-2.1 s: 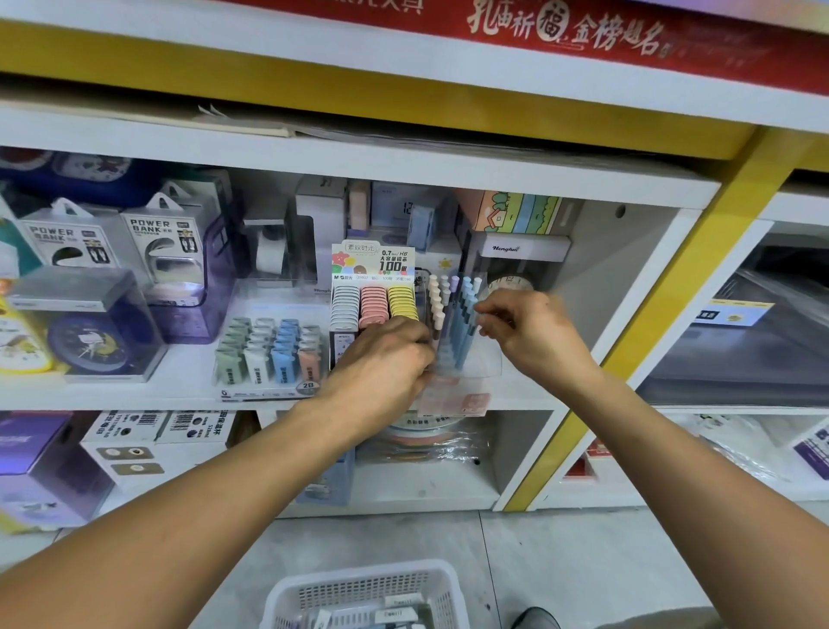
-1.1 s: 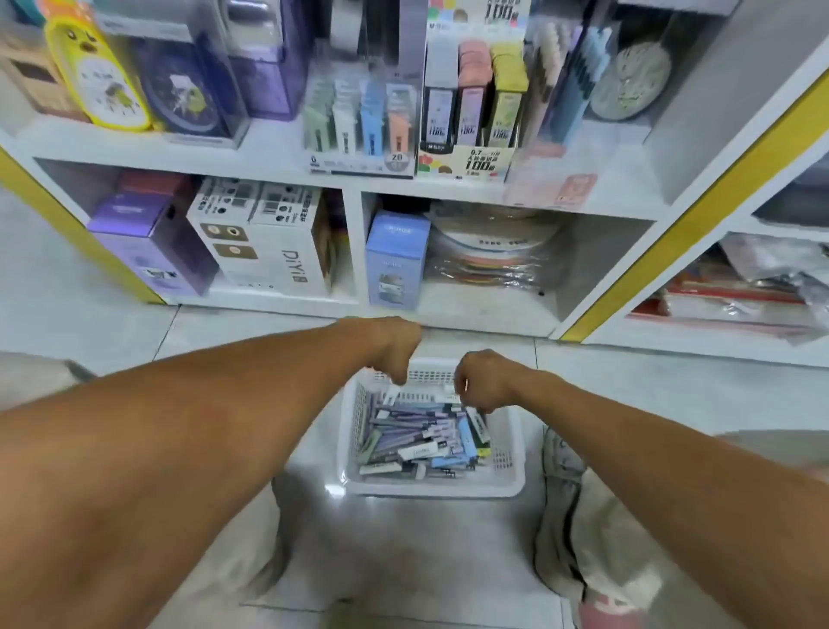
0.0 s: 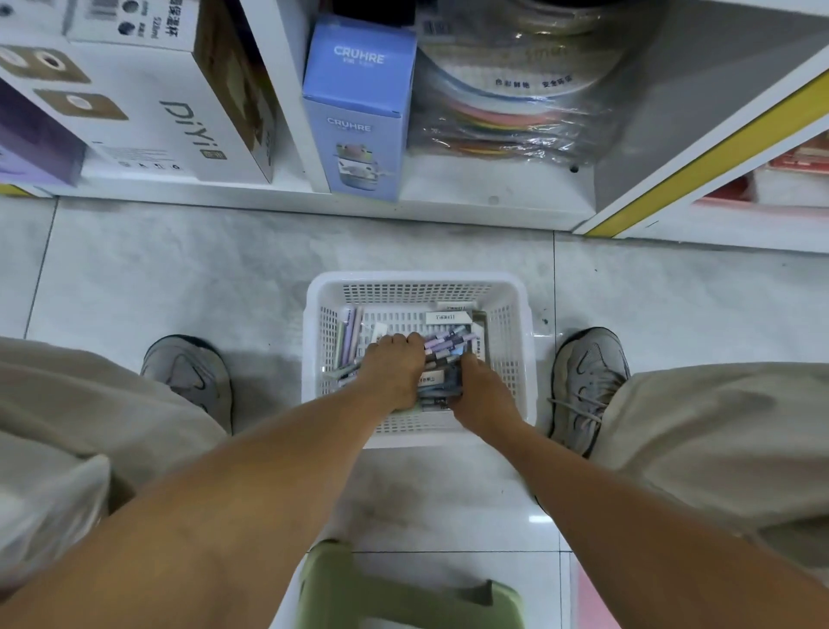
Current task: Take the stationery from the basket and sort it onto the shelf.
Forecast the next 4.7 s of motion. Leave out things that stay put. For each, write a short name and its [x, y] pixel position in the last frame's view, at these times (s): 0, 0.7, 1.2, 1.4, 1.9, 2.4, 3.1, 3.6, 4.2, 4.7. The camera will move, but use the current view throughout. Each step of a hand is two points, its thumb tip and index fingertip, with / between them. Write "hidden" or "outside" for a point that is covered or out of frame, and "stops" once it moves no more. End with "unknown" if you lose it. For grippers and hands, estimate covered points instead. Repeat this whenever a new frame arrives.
bunch of pastel pens: [427, 350] [410, 347] [396, 341] [398, 341] [424, 294] hidden hidden hidden hidden hidden
white rectangular eraser: [478, 342] [479, 332] [472, 337] [454, 343] [485, 303] outside hidden outside outside outside
left hand: [400, 389]/[408, 348] [408, 388]/[405, 360] [387, 376]/[396, 351] [398, 377]/[401, 356] [438, 330]/[439, 303] outside unknown
right hand: [459, 392]/[456, 370] [471, 380]/[469, 357] [465, 356]/[475, 343] [455, 360]/[458, 355] [491, 326]/[492, 310] outside unknown

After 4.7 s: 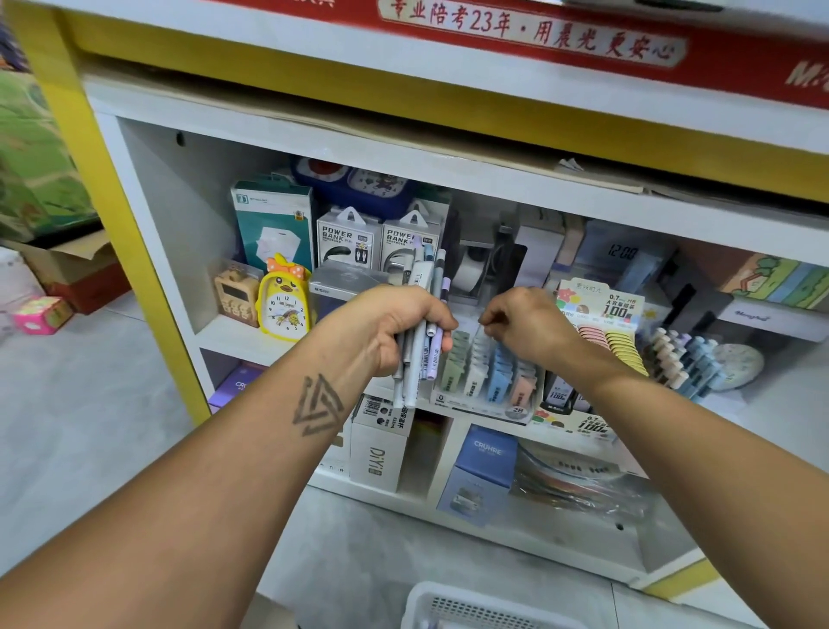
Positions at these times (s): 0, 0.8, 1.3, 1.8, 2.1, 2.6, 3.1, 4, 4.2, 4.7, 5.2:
bunch of pastel pens: [421, 327] [425, 322] [424, 321] [425, 322] [426, 322] [427, 322] [426, 322] [581, 387] [603, 394] [627, 404] [634, 407]
purple pen: hidden hidden hidden hidden hidden hidden hidden [630, 395] [746, 376] [700, 381] [688, 378]
left hand: [450, 334]/[451, 333] [455, 331]/[454, 326] [456, 331]/[455, 326] [455, 329]/[455, 323] [456, 328]/[455, 323] [456, 329]/[456, 324] [455, 327]/[455, 321] [632, 396]/[637, 396] [653, 409]/[648, 405] [672, 416]/[665, 412] [680, 422]/[679, 421]
right hand: [491, 327]/[482, 322] [493, 325]/[483, 321] [487, 328]/[479, 323] [490, 326]/[483, 320] [486, 325]/[479, 320] [490, 327]/[483, 321] [486, 331]/[478, 324] [689, 342]/[685, 334] [796, 329]/[795, 321] [720, 353]/[715, 354] [716, 349]/[708, 346]

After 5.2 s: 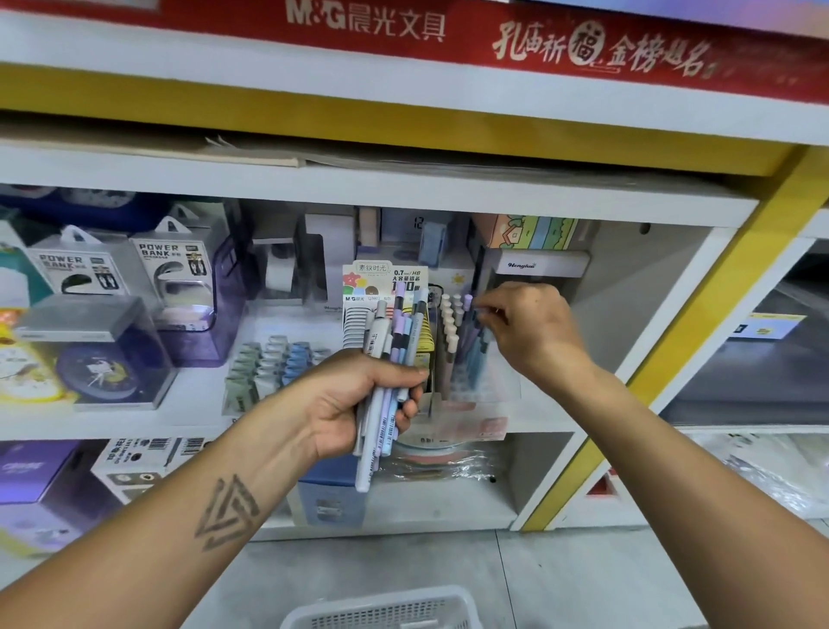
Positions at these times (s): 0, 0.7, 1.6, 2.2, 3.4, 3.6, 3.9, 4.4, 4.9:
bunch of pastel pens: [386, 386] [414, 390] [384, 388] [405, 392] [390, 390] [390, 389] [385, 390] stops
grey pen: [414, 337] [449, 342] [411, 354] [438, 356] [504, 336] [503, 340] [476, 345] [464, 358] [459, 358]
light blue pen: hidden [417, 408] [391, 395] [411, 402] [403, 397] [402, 397] [396, 397] stops
left hand: [431, 389]/[428, 389] [457, 394]/[460, 394] [421, 388]/[425, 391] [443, 401]/[449, 400] [432, 394]/[436, 392] [431, 394]/[437, 392] [424, 395]/[431, 394] stops
right hand: [482, 304]/[478, 302] [484, 288]/[471, 275] [495, 341]/[488, 336] [475, 300]/[469, 307] [529, 294]/[523, 283] [521, 295]/[516, 290] [499, 302]/[499, 300] [475, 322]/[475, 325] [472, 327]/[469, 329]

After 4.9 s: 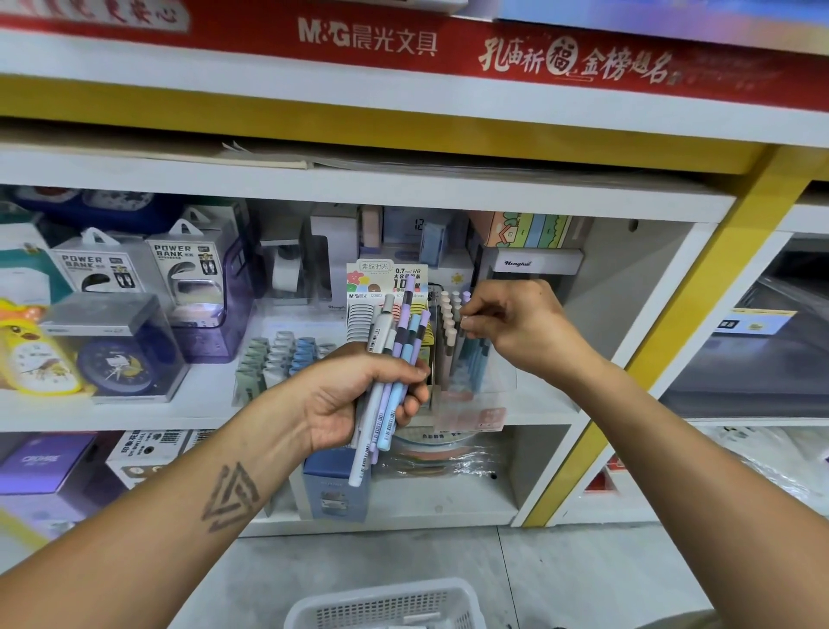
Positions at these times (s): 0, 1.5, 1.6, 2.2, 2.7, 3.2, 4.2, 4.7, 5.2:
bunch of pastel pens: [385, 381] [397, 383] [397, 386] [393, 387] [398, 395] [402, 411] [393, 404] stops
purple pen: [416, 350] [459, 337] [485, 324] [467, 336] [469, 337] hidden hidden hidden hidden
purple pen: [400, 335] [415, 329] [416, 331] [411, 330] [426, 328] [461, 333] [468, 339] hidden hidden
purple pen: hidden hidden hidden hidden hidden [415, 394] [405, 387] [405, 399] [443, 341]
light blue pen: [398, 386] [411, 387] [412, 390] [408, 391] [415, 398] [420, 411] [412, 402] stops
left hand: [427, 386]/[432, 383] [438, 387]/[448, 391] [437, 388]/[444, 391] [431, 385]/[431, 392] [438, 394]/[445, 393] [442, 412]/[453, 408] [435, 402]/[443, 400] stops
right hand: [470, 320]/[467, 322] [503, 285]/[498, 280] [524, 269]/[523, 263] [471, 307]/[473, 305] [472, 301]/[468, 301] [500, 276]/[498, 271] [467, 310]/[464, 311] [428, 333]/[436, 334] [479, 290]/[471, 297]

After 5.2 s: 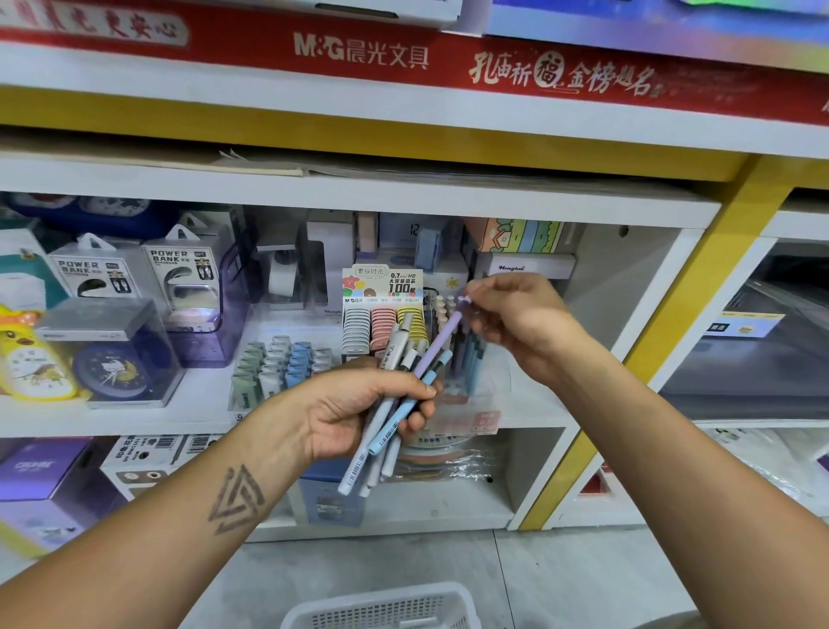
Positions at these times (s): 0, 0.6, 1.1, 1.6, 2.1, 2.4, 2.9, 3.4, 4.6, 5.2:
bunch of pastel pens: [390, 407] [388, 401] [390, 398] [397, 396] [404, 397] [408, 401] [420, 407] [393, 398] [382, 404] [382, 405]
purple pen: [438, 345] [463, 354] [463, 354] hidden hidden hidden hidden hidden hidden hidden
light blue pen: [409, 402] [409, 394] [415, 393] [458, 350] [484, 367] [488, 376] hidden hidden hidden hidden
grey pen: hidden hidden hidden [415, 390] [421, 392] [431, 394] [452, 396] [490, 339] [483, 333] [483, 335]
purple pen: hidden hidden hidden hidden [413, 399] [421, 400] [437, 407] [414, 392] [403, 394] [404, 395]
left hand: [435, 405]/[443, 404] [422, 385]/[433, 385] [426, 388]/[437, 391] [434, 376]/[450, 381] [430, 384]/[447, 386] [440, 386]/[450, 382] [459, 394]/[471, 385] [416, 379]/[433, 376] [410, 388]/[427, 386] [411, 390]/[426, 387]
right hand: [473, 294]/[465, 301] [467, 319]/[467, 321] [465, 323]/[470, 329] [488, 292]/[485, 287] [493, 339]/[504, 334] [496, 352]/[505, 353] [449, 340]/[456, 332] [522, 289]/[523, 285] [507, 300]/[502, 309] [500, 304]/[500, 312]

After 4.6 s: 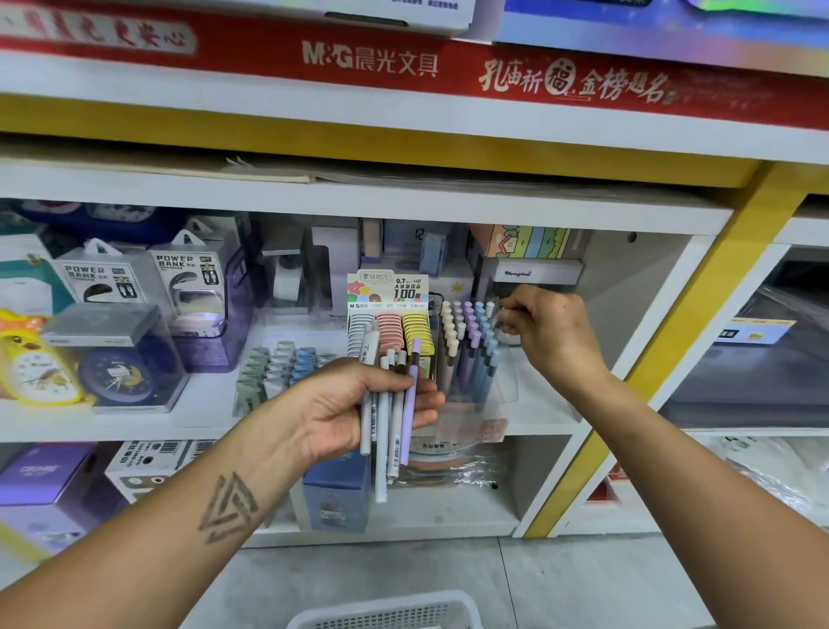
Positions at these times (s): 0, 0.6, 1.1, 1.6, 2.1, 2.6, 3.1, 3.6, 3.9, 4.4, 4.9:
bunch of pastel pens: [387, 412] [388, 413] [388, 415] [388, 415] [387, 415] [402, 417] [391, 413] [401, 418] [406, 419] [398, 408] [401, 414]
grey pen: [490, 340] [489, 342] [502, 317] [488, 342] [488, 341] hidden hidden hidden hidden hidden hidden
purple pen: [409, 402] [410, 403] [411, 405] [410, 406] [412, 407] [434, 401] [482, 358] [471, 371] hidden hidden hidden
grey pen: hidden hidden hidden hidden hidden hidden hidden [421, 420] [428, 422] [517, 345] [532, 344]
left hand: [416, 396]/[433, 394] [417, 398]/[432, 395] [418, 398]/[434, 395] [417, 401]/[433, 397] [420, 401]/[435, 396] [441, 399]/[461, 394] [412, 394]/[428, 380] [430, 403]/[448, 397] [440, 403]/[463, 385] [415, 403]/[427, 381] [422, 406]/[433, 388]
right hand: [513, 306]/[509, 315] [507, 310]/[506, 318] [524, 282]/[522, 273] [498, 313]/[494, 314] [515, 313]/[497, 292] [443, 347]/[445, 341] [493, 326]/[488, 318] [479, 346]/[476, 345] [436, 347]/[436, 350] [545, 286]/[547, 279] [527, 290]/[525, 284]

